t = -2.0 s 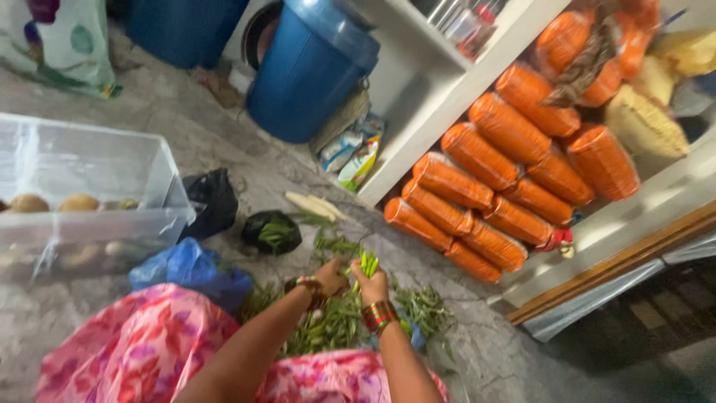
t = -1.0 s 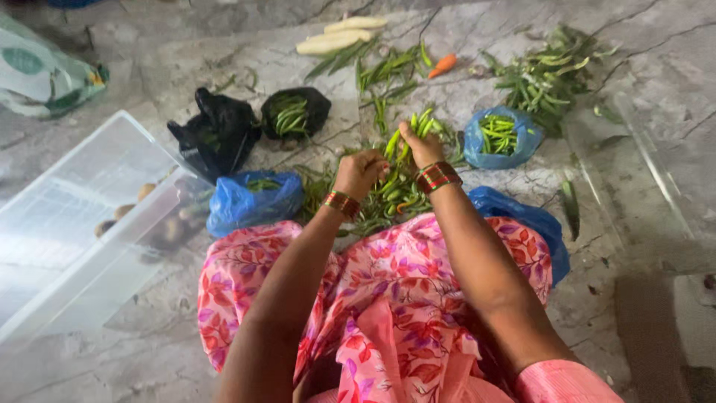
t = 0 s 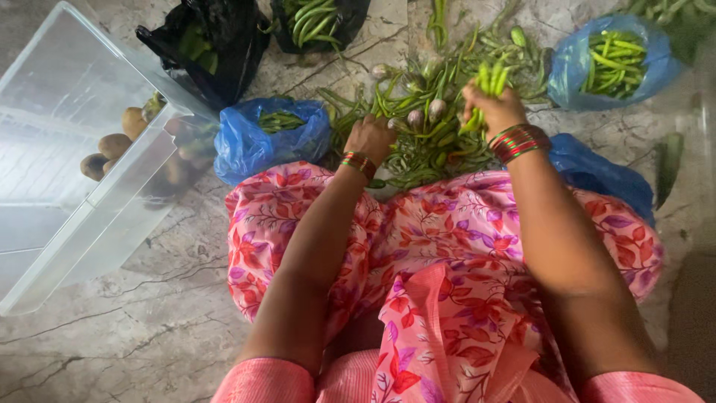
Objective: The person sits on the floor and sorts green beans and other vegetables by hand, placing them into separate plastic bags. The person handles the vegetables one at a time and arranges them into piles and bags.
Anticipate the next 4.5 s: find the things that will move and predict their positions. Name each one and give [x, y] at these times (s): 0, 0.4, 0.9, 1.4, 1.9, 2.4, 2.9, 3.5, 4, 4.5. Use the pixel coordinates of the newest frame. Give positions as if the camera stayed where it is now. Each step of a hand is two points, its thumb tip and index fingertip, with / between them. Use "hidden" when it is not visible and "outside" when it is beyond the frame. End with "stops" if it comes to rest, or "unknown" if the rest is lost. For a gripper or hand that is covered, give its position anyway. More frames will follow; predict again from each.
bunch of light green chilies: [487, 90] [421, 135] [488, 80] [460, 104] [470, 97] [477, 107] [466, 110] [444, 122] [417, 153] [456, 111]
left hand: [386, 140]/[389, 141] [389, 147]/[390, 146] [368, 107]/[367, 97] [406, 132]/[410, 132] [387, 104]/[385, 101] [382, 139]/[385, 138] [389, 131]/[386, 122] [418, 136]/[413, 125] [403, 143]/[399, 141] [407, 127]/[407, 129]
right hand: [469, 89]/[472, 86] [432, 137]/[427, 132] [468, 77]/[467, 73] [443, 102]/[442, 97] [455, 90]/[450, 92] [497, 76]/[483, 89] [454, 104]/[456, 99] [421, 135]/[425, 125] [429, 146]/[417, 139] [438, 115]/[444, 113]

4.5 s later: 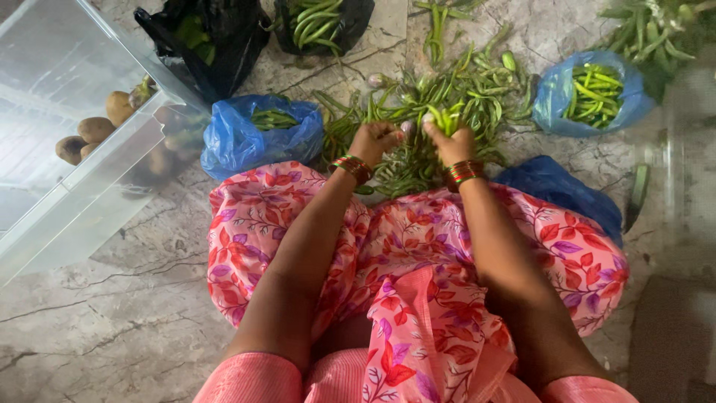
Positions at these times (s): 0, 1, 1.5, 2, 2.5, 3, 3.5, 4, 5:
bunch of light green chilies: [445, 121] [467, 120] [442, 130] [441, 124] [467, 115] [418, 140] hidden hidden hidden
long light green chili: hidden hidden hidden hidden hidden hidden [370, 104] [352, 93] [367, 103]
left hand: [398, 133]/[398, 135] [389, 126]/[386, 117] [414, 139]/[412, 133] [414, 146]/[413, 150] [367, 122]/[364, 116] [359, 126]/[358, 122] [368, 124]/[358, 118] [362, 114]/[360, 117] [373, 125]/[372, 127]
right hand: [428, 124]/[434, 123] [453, 108]/[454, 109] [427, 126]/[425, 117] [424, 130]/[435, 122] [457, 123]/[469, 107] [426, 131]/[413, 122] [423, 131]/[415, 126] [421, 130]/[413, 123] [416, 120]/[410, 117]

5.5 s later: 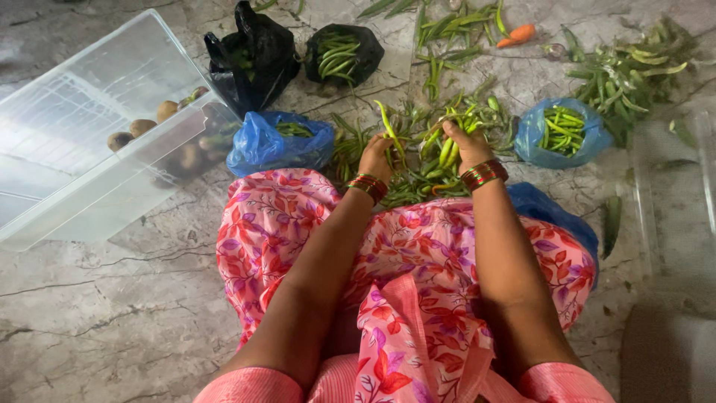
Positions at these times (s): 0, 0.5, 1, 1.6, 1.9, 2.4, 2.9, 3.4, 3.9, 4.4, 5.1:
bunch of light green chilies: [450, 141] [454, 147] [462, 136] [456, 129] [459, 137] [453, 145] [452, 144] [464, 139] [417, 161] [456, 148] [438, 153]
long light green chili: [388, 127] [398, 125] [429, 136] [415, 129] [440, 141] [425, 128] [429, 145] [440, 137] hidden hidden hidden
left hand: [390, 140]/[391, 137] [411, 140]/[409, 150] [431, 153]/[425, 167] [421, 148]/[419, 153] [435, 157]/[430, 146] [433, 149]/[422, 145] [428, 164]/[418, 148] [417, 153]/[422, 157] [405, 162]/[406, 165] [359, 131]/[382, 130] [382, 131]/[402, 124]
right hand: [448, 126]/[449, 122] [453, 125]/[455, 121] [470, 113]/[470, 110] [440, 126]/[445, 124] [453, 124]/[450, 128] [460, 123]/[457, 130] [438, 137]/[438, 132] [456, 125]/[456, 122] [413, 161]/[418, 153] [452, 135]/[454, 134] [429, 146]/[430, 140]

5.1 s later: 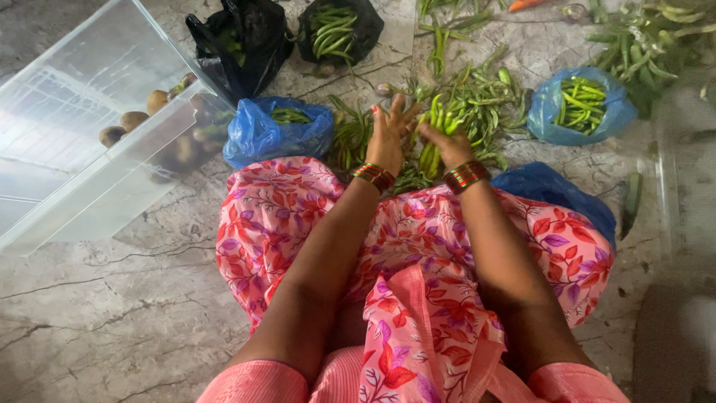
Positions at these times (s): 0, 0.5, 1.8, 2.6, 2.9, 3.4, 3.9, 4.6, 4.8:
bunch of light green chilies: [437, 132] [487, 123] [447, 125] [398, 147] [399, 145] [407, 139] [415, 134] [461, 114] [485, 104]
curved light green chili: hidden hidden hidden [357, 121] [361, 120] [370, 124] [375, 126] [411, 114] [412, 110]
left hand: [376, 111]/[397, 101] [359, 115]/[359, 114] [380, 157]/[372, 145] [367, 129]/[357, 115] [369, 129]/[367, 124] [374, 128]/[374, 126] [381, 131]/[380, 128] [420, 118]/[423, 113] [421, 115]/[426, 113]
right hand: [427, 126]/[429, 118] [511, 103]/[500, 100] [432, 125]/[433, 116] [403, 138]/[399, 138] [408, 138]/[405, 137] [409, 141]/[403, 138] [417, 145]/[420, 131] [446, 123]/[448, 110] [464, 110]/[469, 98]

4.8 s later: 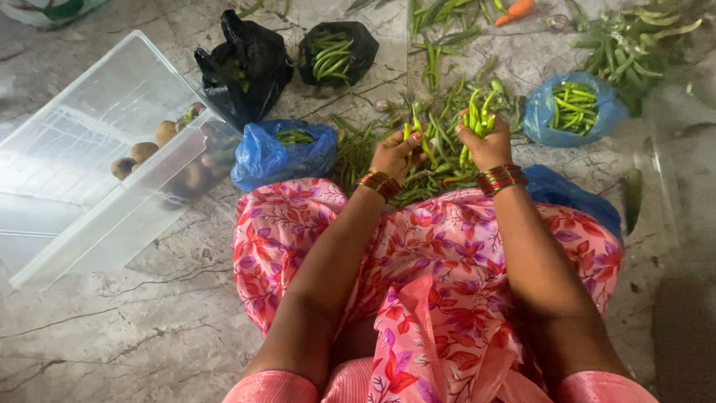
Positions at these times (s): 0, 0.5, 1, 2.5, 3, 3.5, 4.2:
bunch of light green chilies: [475, 121] [457, 127] [443, 132] [440, 134] [455, 129] [472, 126] [608, 110]
curved light green chili: [407, 131] [408, 125] [414, 128] [403, 132] [420, 137] [444, 132] hidden
left hand: [417, 135]/[421, 132] [420, 128]/[425, 127] [418, 132]/[419, 130] [412, 136]/[407, 147] [428, 151]/[416, 125] [430, 137]/[438, 151] [469, 147]/[472, 120]
right hand: [457, 127]/[460, 116] [442, 129]/[443, 121] [433, 143]/[440, 136] [427, 147]/[433, 140] [440, 138]/[440, 124] [457, 122]/[459, 117] [615, 86]/[614, 88]

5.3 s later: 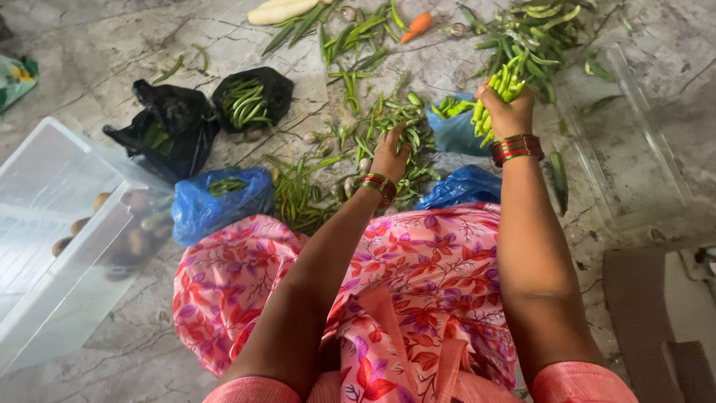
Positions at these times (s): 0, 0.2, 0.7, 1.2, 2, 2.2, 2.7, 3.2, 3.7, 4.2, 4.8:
bunch of light green chilies: [498, 96] [466, 101] [427, 145] [457, 146] [445, 119] [451, 121] [456, 110] [379, 130] [376, 157] hidden hidden
light blue plastic bag of chilies: [459, 123] [416, 140] [379, 159] [396, 159] [389, 152] [389, 147] [384, 151] [386, 160] [381, 158] [374, 163] [383, 163]
left hand: [409, 146]/[402, 123] [392, 142]/[381, 129] [359, 161]/[343, 141] [374, 182]/[375, 175] [356, 156]/[353, 159] [347, 148]/[347, 148] [357, 162]/[343, 155] [361, 163]/[359, 161] [348, 158]/[347, 155] [351, 161]/[350, 154] [359, 153]/[356, 139]
right hand: [481, 87]/[484, 85] [452, 97]/[457, 92] [413, 150]/[415, 150] [448, 158]/[455, 152] [429, 116]/[429, 116] [433, 124]/[433, 123] [438, 104]/[443, 99] [364, 134]/[366, 123] [397, 175]/[385, 153] [381, 152]/[358, 144] [381, 164]/[371, 144]

